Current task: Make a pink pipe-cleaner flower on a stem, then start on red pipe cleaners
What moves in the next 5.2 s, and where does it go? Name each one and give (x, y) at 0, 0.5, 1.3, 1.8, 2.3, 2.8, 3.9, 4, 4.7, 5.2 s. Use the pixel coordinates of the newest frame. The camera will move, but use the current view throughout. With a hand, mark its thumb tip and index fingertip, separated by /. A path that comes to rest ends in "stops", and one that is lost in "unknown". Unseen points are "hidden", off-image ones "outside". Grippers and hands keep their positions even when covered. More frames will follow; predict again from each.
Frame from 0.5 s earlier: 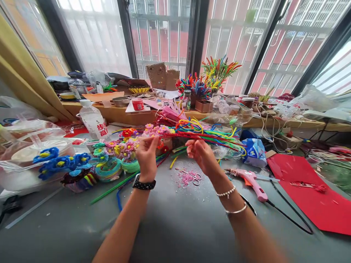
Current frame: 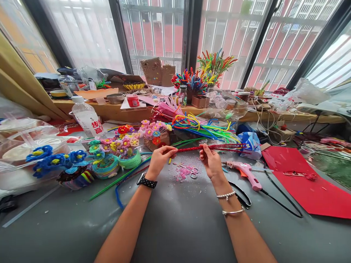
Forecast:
red pipe cleaner: (202, 148) (203, 147) (203, 126) (205, 149) (204, 149) (202, 148) (198, 147) (198, 147) (199, 156) (187, 152)
left hand: (177, 151)/(177, 150) (170, 147)/(169, 146) (164, 145)/(163, 143) (177, 156)/(177, 155) (172, 150)/(171, 149) (170, 150)/(170, 148) (168, 145)/(171, 146) (170, 146)/(170, 147) (173, 150)/(172, 149) (175, 152)/(175, 147)
right hand: (205, 145)/(201, 146) (215, 144)/(213, 149) (195, 156)/(195, 155) (207, 146)/(204, 148) (208, 146)/(207, 152) (211, 145)/(209, 148) (211, 146)/(208, 146) (210, 146)/(207, 146) (215, 144)/(211, 143) (196, 155)/(192, 154)

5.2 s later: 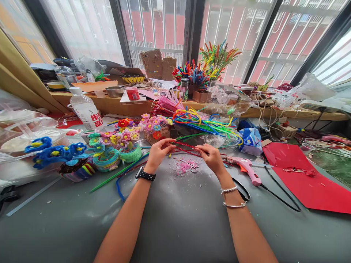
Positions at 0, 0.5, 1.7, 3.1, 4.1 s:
red pipe cleaner: (188, 147) (186, 149) (184, 144) (182, 143) (180, 134)
left hand: (176, 146)/(175, 141) (176, 147)/(177, 146) (169, 141)/(168, 141) (168, 145)/(169, 145) (165, 142)/(165, 143)
right hand: (197, 149)/(193, 149) (195, 152)/(191, 152) (197, 151)/(197, 142) (220, 155)/(221, 162) (239, 178)/(243, 195)

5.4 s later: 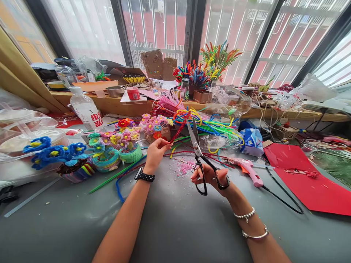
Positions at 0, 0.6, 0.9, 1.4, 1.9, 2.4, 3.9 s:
red pipe cleaner: (180, 130) (179, 130) (178, 128) (181, 129) (190, 138) (192, 142) (187, 133)
large black-handled scissors: (200, 156) (204, 153) (204, 153) (207, 152) (214, 152) (210, 148) (230, 151)
left hand: (172, 145)/(169, 145) (170, 143)/(167, 144) (170, 143)/(167, 145) (171, 144)/(168, 145) (174, 148)/(174, 149) (179, 152)/(180, 154) (175, 146)/(173, 146)
right hand: (227, 172)/(202, 179) (237, 169)/(210, 178) (239, 170)/(210, 179) (243, 169)/(213, 178) (245, 165)/(216, 173) (216, 165)/(206, 161) (227, 163)/(230, 172)

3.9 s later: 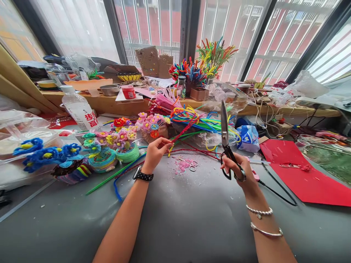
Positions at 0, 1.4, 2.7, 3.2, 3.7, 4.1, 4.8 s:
red pipe cleaner: (184, 131) (186, 142) (188, 152) stops
large black-handled scissors: (227, 148) (239, 182) stops
left hand: (172, 145)/(171, 145) (174, 146)/(173, 149) (183, 153)/(183, 149) (183, 152)/(183, 149) (181, 153)/(182, 153) stops
right hand: (224, 160)/(227, 168) (203, 142)/(204, 143) (195, 149)/(195, 148) (190, 154)/(187, 155) (189, 155)/(186, 156) (190, 153)/(191, 155) (194, 150)/(194, 150)

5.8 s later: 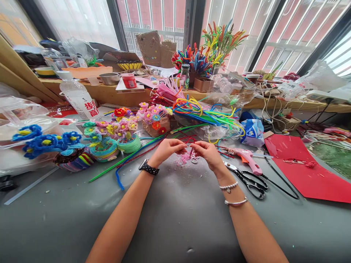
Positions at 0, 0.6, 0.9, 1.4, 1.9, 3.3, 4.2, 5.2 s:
red pipe cleaner: (190, 148) (189, 149) (190, 149) (191, 151) (191, 148) (175, 136) (169, 137) (168, 135)
left hand: (186, 146)/(187, 149) (189, 151)/(188, 154) (189, 154)/(187, 160) (192, 158)/(191, 164) (192, 155)/(191, 161) (176, 141)/(176, 143) (171, 140)/(169, 139) (166, 138)/(166, 138)
right hand: (192, 145)/(192, 147) (191, 144)/(192, 146) (193, 144)/(191, 145) (196, 141)/(194, 144) (196, 142)/(195, 143) (206, 138)/(204, 137) (215, 137)/(215, 134) (210, 137)/(208, 139)

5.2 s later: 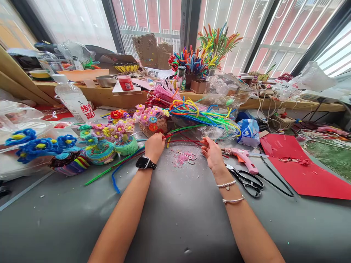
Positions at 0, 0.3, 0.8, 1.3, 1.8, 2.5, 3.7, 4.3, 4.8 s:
red pipe cleaner: (166, 137) (170, 136) (175, 146) (174, 139) (174, 140) (172, 138) (176, 139) (172, 137) (178, 140)
short red pipe cleaner piece: (188, 139) (188, 139) (199, 139) (207, 137) (205, 137) (198, 139) stops
left hand: (164, 139)/(163, 139) (173, 141)/(171, 143) (185, 150)/(184, 153) (181, 144)/(180, 148) (181, 147)/(178, 150) (183, 145)/(181, 147) (184, 145)/(183, 147) (179, 139)/(182, 144) (185, 145)/(182, 150)
right hand: (206, 138)/(204, 139) (200, 138)/(198, 137) (195, 141)/(193, 142) (202, 137)/(201, 138) (202, 137)/(200, 138) (195, 140)/(193, 141) stops

